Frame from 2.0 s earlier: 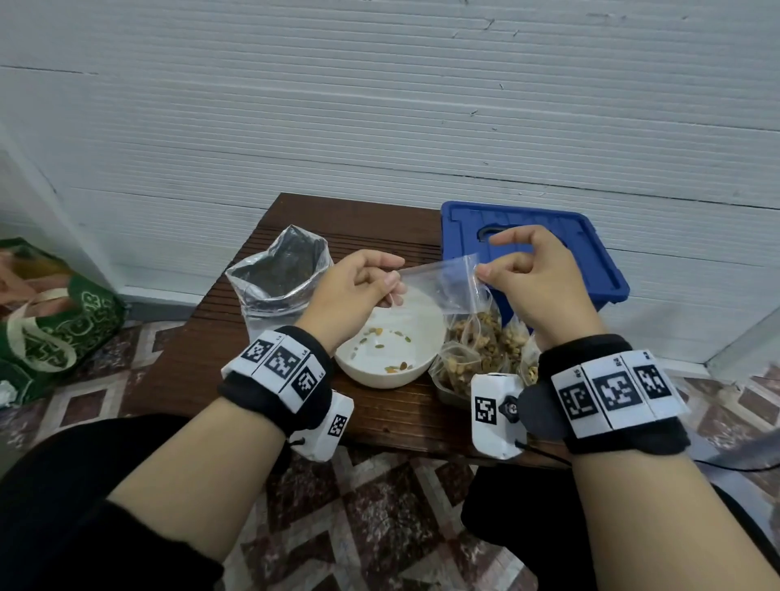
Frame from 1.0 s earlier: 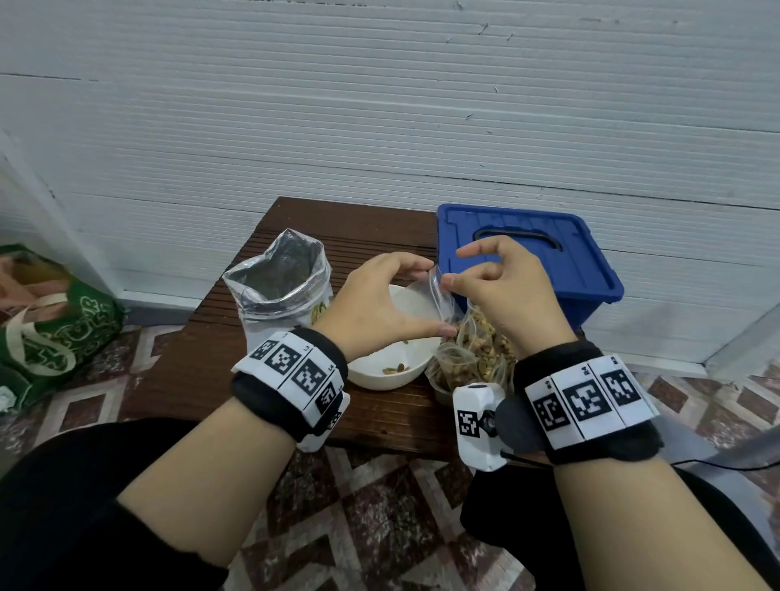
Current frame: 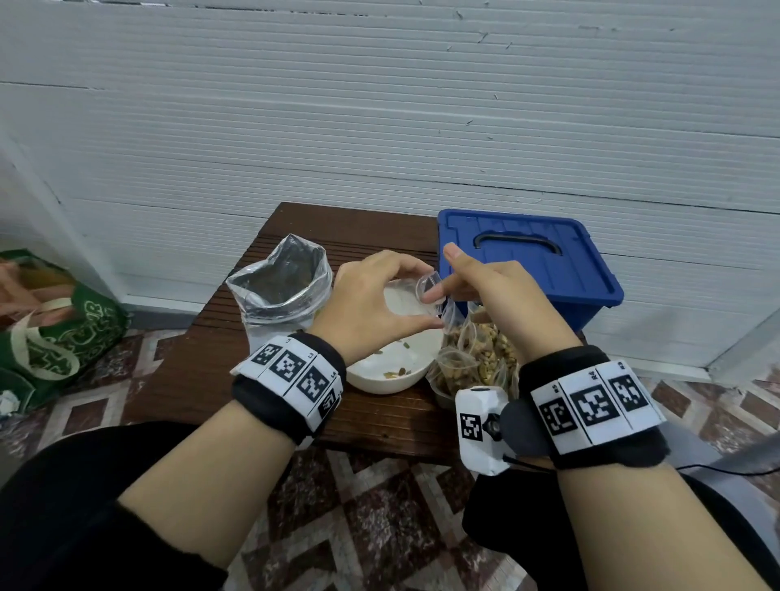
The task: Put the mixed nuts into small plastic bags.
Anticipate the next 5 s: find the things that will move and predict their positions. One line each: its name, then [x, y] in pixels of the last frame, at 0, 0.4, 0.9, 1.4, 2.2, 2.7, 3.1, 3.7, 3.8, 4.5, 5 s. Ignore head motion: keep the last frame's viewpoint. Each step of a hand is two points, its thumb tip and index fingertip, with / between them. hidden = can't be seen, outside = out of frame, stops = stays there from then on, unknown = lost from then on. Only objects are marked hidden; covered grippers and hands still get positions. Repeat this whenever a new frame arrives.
small clear zip bag: [430, 296] [423, 293] [402, 285] [213, 202] [246, 267] [255, 272] [253, 273] [237, 265] [239, 265] [252, 252] [233, 250]
metal spoon: hidden hidden hidden hidden [308, 294] [294, 300] [297, 296] [340, 247] [348, 233] [292, 202] [326, 210]
left hand: [450, 328]/[434, 277] [442, 322]/[430, 277] [424, 312]/[414, 271] [259, 220]/[231, 175] [276, 290]/[260, 254] [280, 296]/[266, 258] [278, 296]/[263, 257] [263, 286]/[255, 245] [267, 288]/[257, 245] [290, 267]/[274, 244] [260, 264]/[257, 247]
right hand: [446, 247]/[425, 302] [457, 238]/[428, 305] [495, 213]/[429, 270] [351, 249]/[344, 248] [321, 270]/[319, 268] [298, 281]/[306, 286] [300, 266]/[306, 277] [394, 186]/[397, 192] [401, 175]/[402, 183] [327, 155]/[330, 162] [376, 149]/[375, 159]

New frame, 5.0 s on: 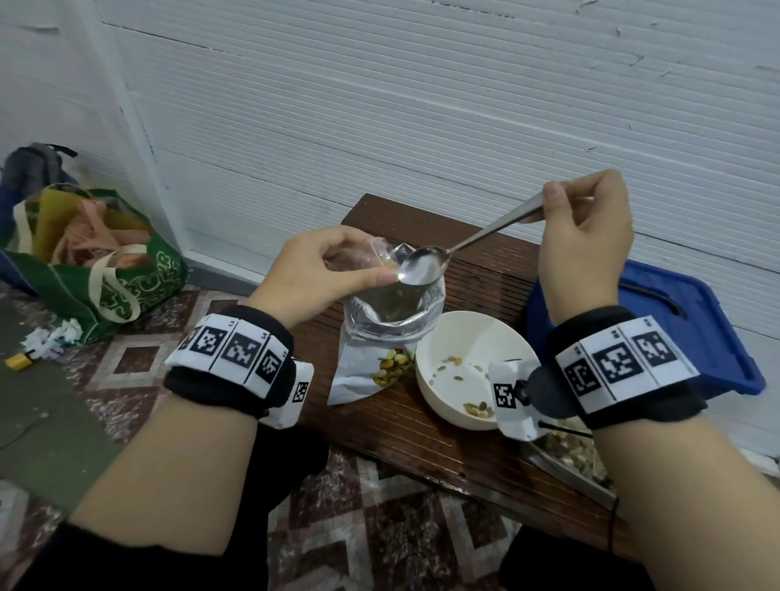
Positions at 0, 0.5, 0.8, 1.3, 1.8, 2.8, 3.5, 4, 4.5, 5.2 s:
small clear zip bag: [366, 257] [370, 279] [372, 282] [362, 259] [379, 269] [356, 261] [359, 262] [356, 259] [364, 264] [359, 241]
metal spoon: [478, 236] [406, 310] [429, 296] [468, 266] [454, 238] hidden [447, 277] [482, 248] [437, 224] [514, 209]
left hand: [396, 280]/[385, 256] [398, 308]/[390, 271] [400, 310]/[392, 273] [385, 286]/[376, 247] [410, 299]/[395, 258] [391, 276]/[377, 267] [392, 278]/[382, 268] [386, 276]/[376, 257] [402, 288]/[391, 252] [379, 236]/[367, 218]
right hand: [554, 182]/[561, 196] [408, 290]/[420, 303] [445, 261]/[450, 275] [536, 225]/[520, 243] [522, 186]/[519, 197] [408, 285]/[419, 300] [499, 233]/[499, 250] [557, 206]/[550, 218] [501, 172]/[505, 185] [626, 162]/[630, 177]

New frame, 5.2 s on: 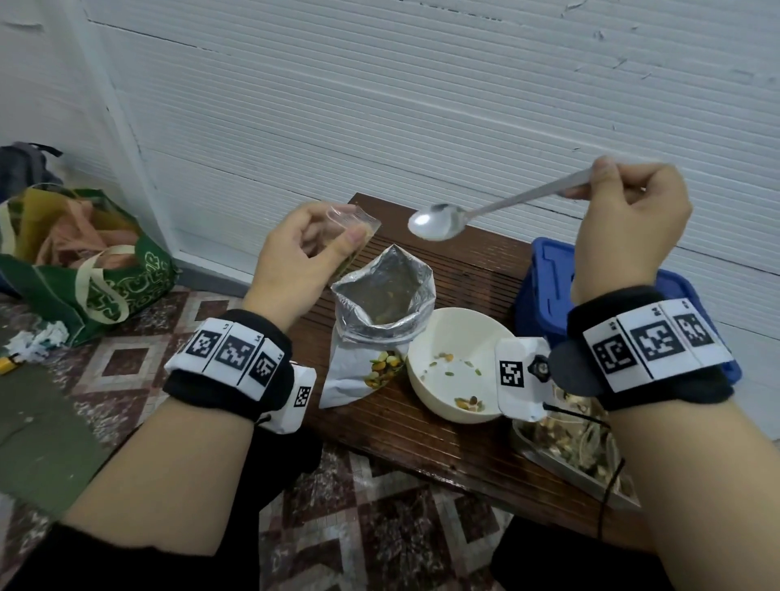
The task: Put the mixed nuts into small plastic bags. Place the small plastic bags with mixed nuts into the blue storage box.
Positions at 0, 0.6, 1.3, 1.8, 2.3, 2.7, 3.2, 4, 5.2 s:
small clear zip bag: [350, 238] [399, 243] [481, 313] [486, 338] [535, 361] [629, 394] [580, 397] [578, 392] hidden
metal spoon: [500, 205] [513, 330] [453, 358] [448, 374] stops
left hand: [370, 233]/[357, 215] [424, 237]/[410, 207] [512, 315]/[496, 279] [512, 344]/[499, 307] [550, 352]/[556, 330] [649, 372]/[653, 367] [595, 384]/[593, 374] [602, 413]/[596, 374] [383, 241]/[386, 227]
right hand: [607, 159]/[609, 174] [621, 328]/[620, 339] [506, 378]/[508, 378] [474, 409]/[492, 409] [566, 380]/[562, 399] [714, 398]/[716, 386] [772, 432]/[772, 415] [737, 417]/[741, 403] [537, 318]/[535, 308]

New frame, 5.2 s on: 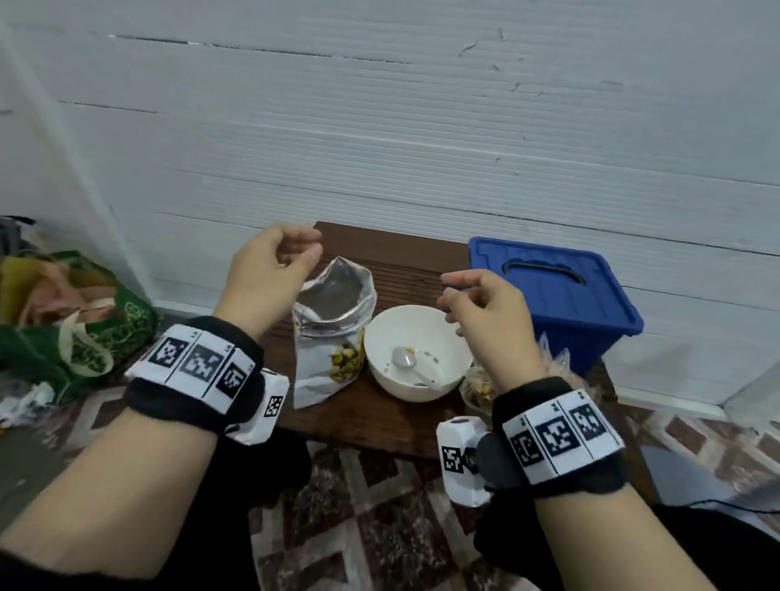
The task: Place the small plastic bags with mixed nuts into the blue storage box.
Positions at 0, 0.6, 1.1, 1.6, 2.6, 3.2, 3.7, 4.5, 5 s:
foil mixed nuts pouch: [331, 333] [331, 333] [331, 325] [321, 320] [309, 322] [310, 320] [311, 310] stops
left hand: [318, 249]/[318, 238] [289, 273]/[293, 290] [312, 281]/[313, 293] [306, 300]/[304, 278] [267, 290]/[271, 296] [272, 292]/[261, 267] [277, 288]/[258, 261] [278, 281]/[252, 262] [263, 270]/[235, 256]
right hand: [447, 292]/[440, 283] [378, 262]/[372, 265] [362, 264]/[353, 277] [337, 267]/[348, 274] [346, 268]/[342, 279] [342, 284]/[350, 256] [341, 294]/[345, 251] [348, 279]/[363, 247] [343, 266]/[366, 246]

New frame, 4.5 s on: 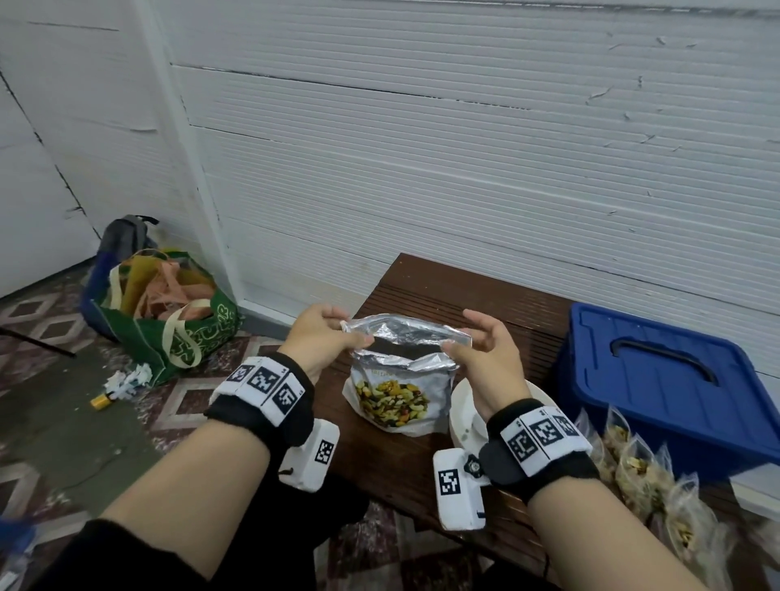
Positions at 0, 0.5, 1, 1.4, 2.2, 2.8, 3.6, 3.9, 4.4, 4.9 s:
left hand: [373, 343]/[350, 319] [360, 330]/[337, 313] [357, 322]/[338, 304] [354, 344]/[354, 318] [342, 318]/[340, 312] [354, 315]/[349, 317] [395, 328]/[391, 325] [397, 326]/[391, 322] [381, 324]/[379, 321] [376, 320]/[370, 321]
right hand: [443, 351]/[462, 317] [440, 336]/[466, 320] [450, 335]/[453, 317] [456, 337]/[453, 317] [466, 325]/[470, 332] [461, 322]/[460, 324] [416, 317]/[422, 322] [402, 318]/[408, 324] [395, 317]/[400, 324] [461, 330]/[455, 328]

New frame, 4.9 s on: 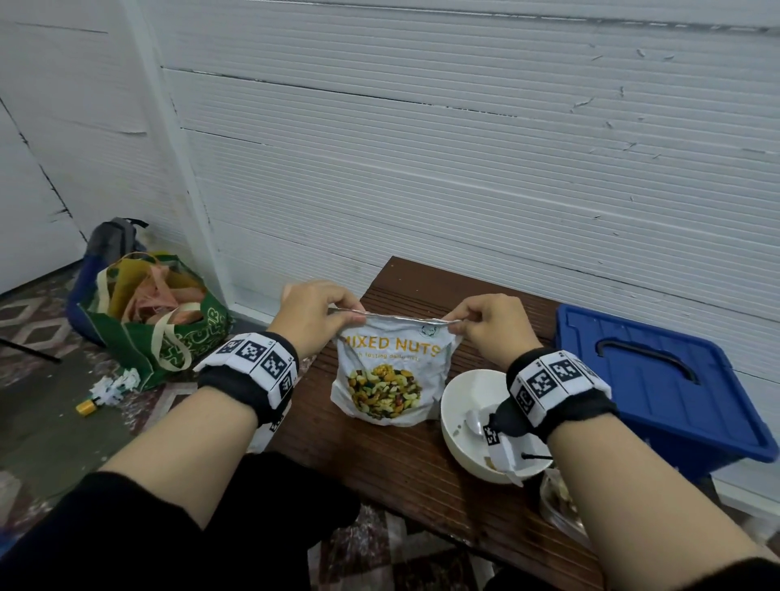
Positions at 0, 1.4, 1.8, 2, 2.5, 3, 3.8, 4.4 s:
metal spoon: [487, 434] [487, 434] [487, 434] [496, 434] [461, 427] [391, 376] [395, 385] [395, 385]
foil mixed nuts pouch: [391, 369] [396, 374] [398, 371] [405, 366] [403, 304] [417, 283] [409, 298] [405, 300]
white bowl: [490, 424] [490, 424] [497, 424] [496, 421] [453, 406] [382, 355] [381, 381] [381, 381]
left hand: [367, 321]/[360, 322] [391, 323]/[391, 314] [393, 312]/[397, 315] [402, 306]/[408, 309] [393, 243]/[400, 247] [409, 236]/[414, 238] [407, 259]/[412, 247] [463, 299]/[464, 282]
right hand: [451, 331]/[445, 329] [488, 467]/[533, 471] [495, 455]/[544, 459] [495, 454]/[547, 453] [472, 450]/[506, 420] [410, 389]/[426, 359] [410, 389]/[434, 374] [522, 381]/[528, 363]

